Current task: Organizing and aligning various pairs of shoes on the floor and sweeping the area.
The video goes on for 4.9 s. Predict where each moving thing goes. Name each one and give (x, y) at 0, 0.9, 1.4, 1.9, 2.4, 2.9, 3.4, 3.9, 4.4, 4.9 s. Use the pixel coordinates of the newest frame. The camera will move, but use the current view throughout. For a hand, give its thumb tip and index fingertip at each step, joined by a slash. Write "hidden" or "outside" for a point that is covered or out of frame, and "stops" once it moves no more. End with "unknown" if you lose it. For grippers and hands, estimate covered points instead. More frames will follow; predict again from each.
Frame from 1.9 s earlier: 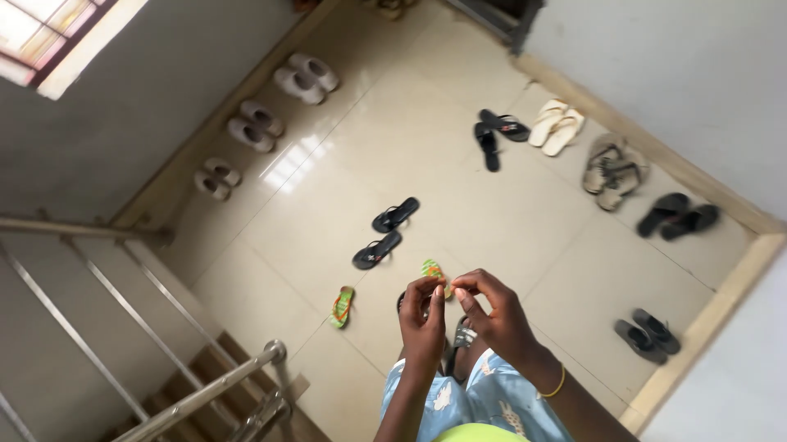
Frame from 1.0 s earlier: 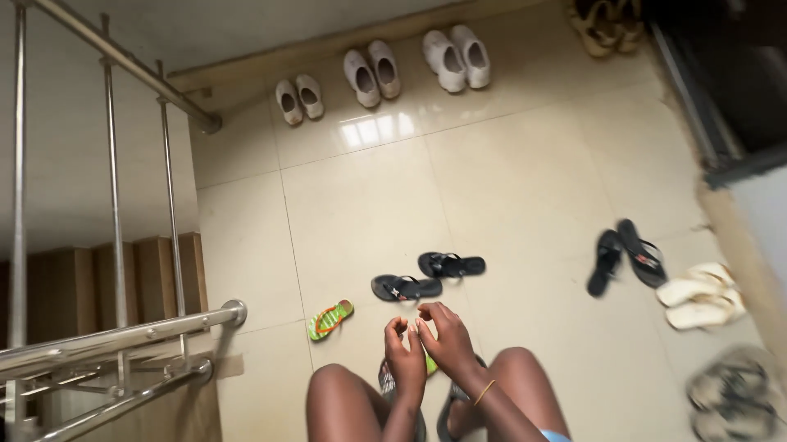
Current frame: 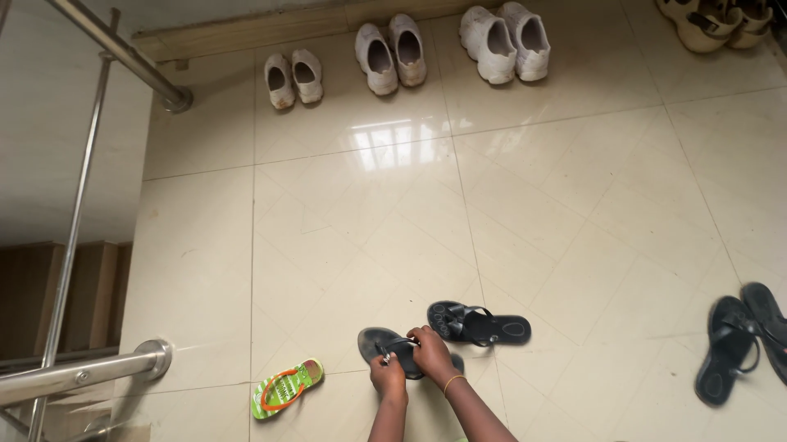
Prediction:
black flip-flop with star ornaments: (406, 352) outside hidden hidden hidden hidden hidden outside outside outside
left hand: (393, 352)/(386, 355) outside unknown
right hand: (419, 346)/(409, 336) outside unknown

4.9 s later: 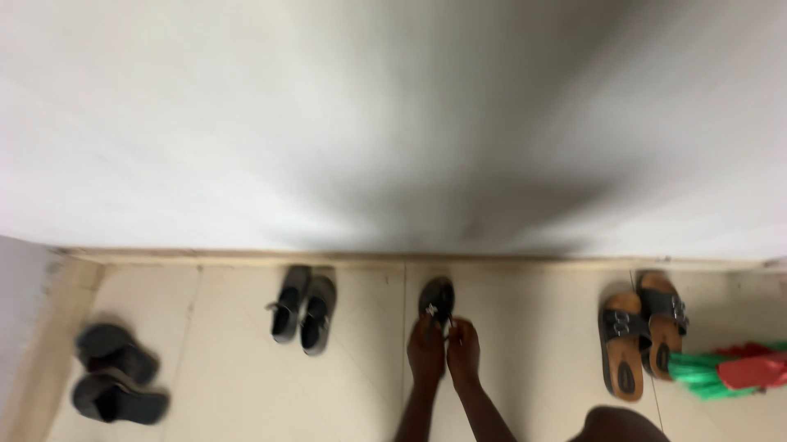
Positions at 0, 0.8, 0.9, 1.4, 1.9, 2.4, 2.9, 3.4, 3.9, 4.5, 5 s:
left hand: (435, 323)/(430, 314) outside outside unknown
right hand: (454, 329)/(450, 318) outside outside unknown

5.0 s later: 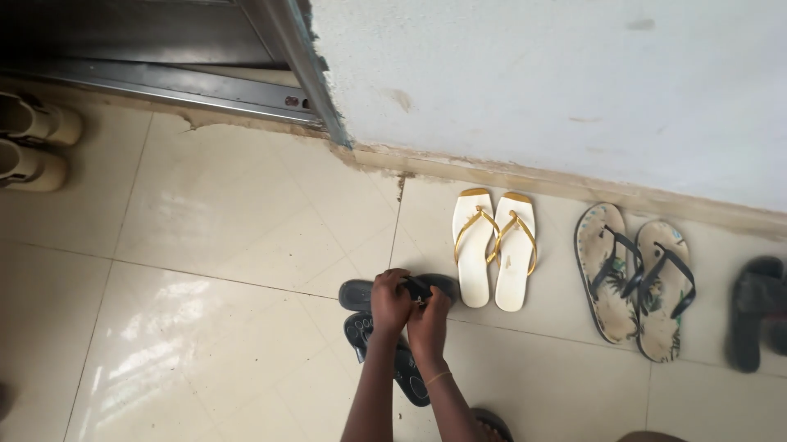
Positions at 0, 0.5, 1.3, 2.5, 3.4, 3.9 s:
black flip-flop with star ornaments: (398, 292) (406, 285) outside outside outside outside
left hand: (401, 289)/(408, 273) (387, 284)/(386, 279) outside unknown
right hand: (415, 302)/(433, 286) (406, 303)/(426, 273) outside unknown

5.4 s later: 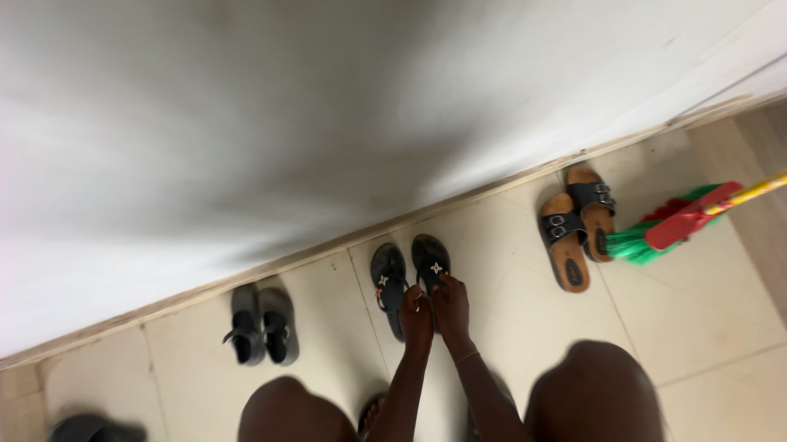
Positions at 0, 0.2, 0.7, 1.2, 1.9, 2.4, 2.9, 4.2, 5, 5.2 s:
pair of dark gray buckle-strap shoes: (262, 323) (262, 323) (262, 323) (262, 323) (262, 323) (268, 309) (276, 310) outside outside outside
left hand: (422, 297)/(420, 284) (426, 309)/(424, 302) (450, 380)/(438, 351) outside outside/(153, 434) (275, 338)/(265, 325) (281, 340)/(281, 332) (485, 424)/(487, 421) (517, 432)/(534, 423) outside/(550, 437)
right hand: (437, 288)/(442, 276) (440, 305)/(443, 293) (478, 401)/(463, 360) outside outside/(164, 430) (293, 336)/(291, 328) (299, 339)/(297, 334) (491, 431)/(494, 428) outside outside

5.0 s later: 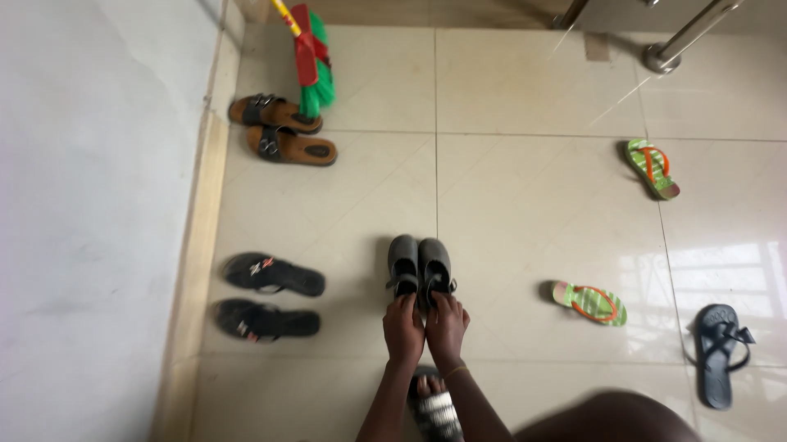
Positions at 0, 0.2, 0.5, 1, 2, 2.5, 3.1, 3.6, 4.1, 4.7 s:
broom with yellow floral handle and red-green head: (304, 44) (304, 44) (304, 44) (304, 44) (304, 44) (304, 44) (304, 44) (304, 44) (304, 44) (189, 34)
left hand: (415, 311)/(412, 293) (414, 309)/(407, 294) (440, 308)/(424, 275) unknown
right hand: (433, 307)/(434, 294) (437, 309)/(435, 292) (471, 302)/(467, 274) unknown

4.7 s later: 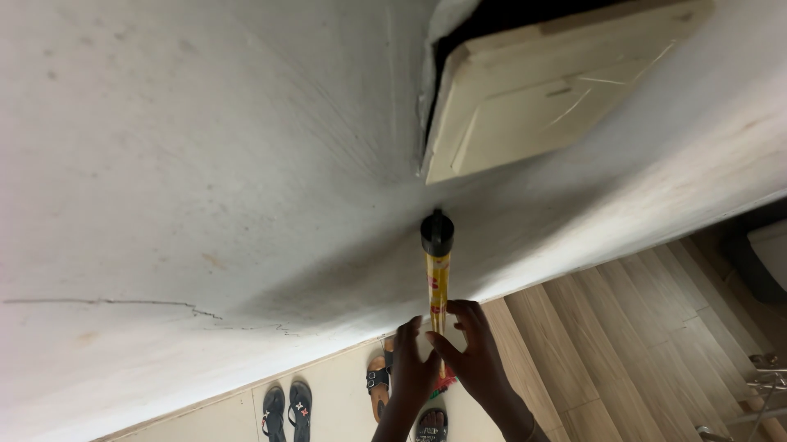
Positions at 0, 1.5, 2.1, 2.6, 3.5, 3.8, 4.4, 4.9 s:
broom with yellow floral handle and red-green head: (438, 309) outside outside outside outside outside outside outside
left hand: (437, 344)/(418, 318) (376, 429)/(377, 428) outside outside outside outside outside outside
right hand: (429, 335)/(441, 308) outside outside outside outside outside outside outside

